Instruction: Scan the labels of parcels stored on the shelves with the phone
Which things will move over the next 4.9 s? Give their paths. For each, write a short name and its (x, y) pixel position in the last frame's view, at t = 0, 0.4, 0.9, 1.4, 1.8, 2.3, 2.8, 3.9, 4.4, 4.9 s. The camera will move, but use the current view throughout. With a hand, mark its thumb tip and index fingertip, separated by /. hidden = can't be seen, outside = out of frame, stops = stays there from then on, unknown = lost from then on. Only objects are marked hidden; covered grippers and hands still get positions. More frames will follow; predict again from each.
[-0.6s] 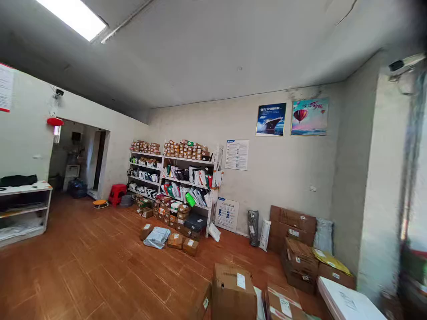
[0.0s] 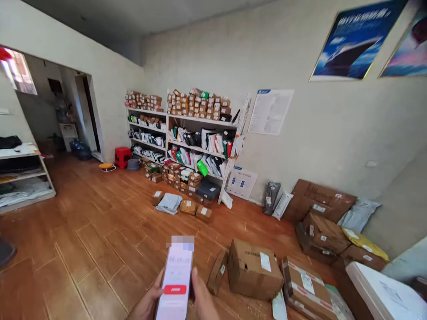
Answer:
smartphone: hidden (194, 213) (191, 185) (184, 173) (182, 173) stops

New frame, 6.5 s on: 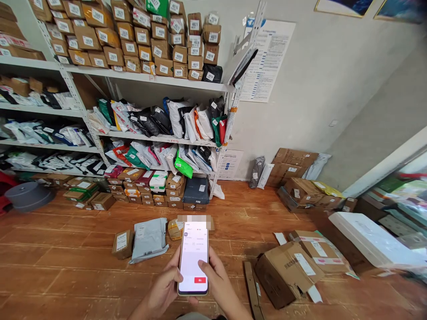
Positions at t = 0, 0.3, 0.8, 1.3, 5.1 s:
smartphone: (193, 257) (192, 251) (193, 239) (211, 206) (180, 188)
left hand: (183, 277)/(186, 238) (182, 266)/(181, 237) (184, 249)/(187, 228) (207, 207)/(207, 203) (175, 182)/(181, 186)
right hand: (197, 263)/(194, 247) (203, 240)/(196, 246) (202, 219)/(194, 234) (219, 194)/(211, 203) (184, 182)/(182, 184)

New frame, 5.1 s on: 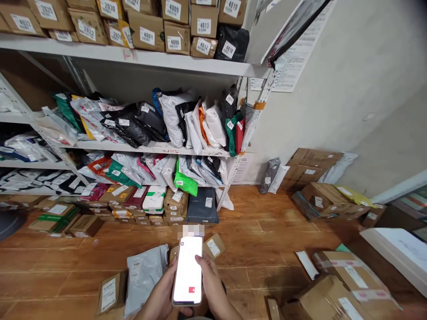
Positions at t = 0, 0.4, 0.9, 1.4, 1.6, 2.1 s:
smartphone: (189, 268) (190, 263) (192, 263) (197, 265) stops
left hand: (180, 260)/(190, 252) (182, 258)/(190, 245) (184, 269)/(190, 245) (185, 288)/(192, 245) (185, 294)/(192, 246) (185, 284)/(195, 245)
right hand: (195, 256)/(191, 254) (192, 257)/(191, 245) (202, 265)/(192, 252) (208, 272)/(197, 254) (206, 266)/(197, 255) (206, 254)/(196, 255)

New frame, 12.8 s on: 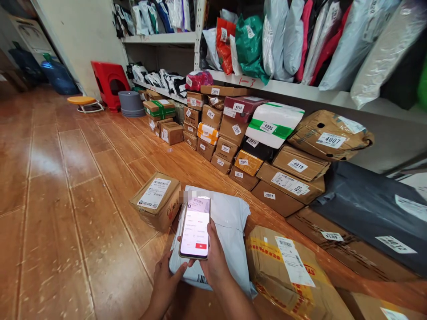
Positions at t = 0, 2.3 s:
smartphone: (195, 226) (142, 235)
large light grey mailer bag: (220, 238) (203, 239)
left hand: (182, 262)/(174, 250) (120, 260)/(108, 254)
right hand: (207, 221)/(202, 213) (159, 222)/(149, 215)

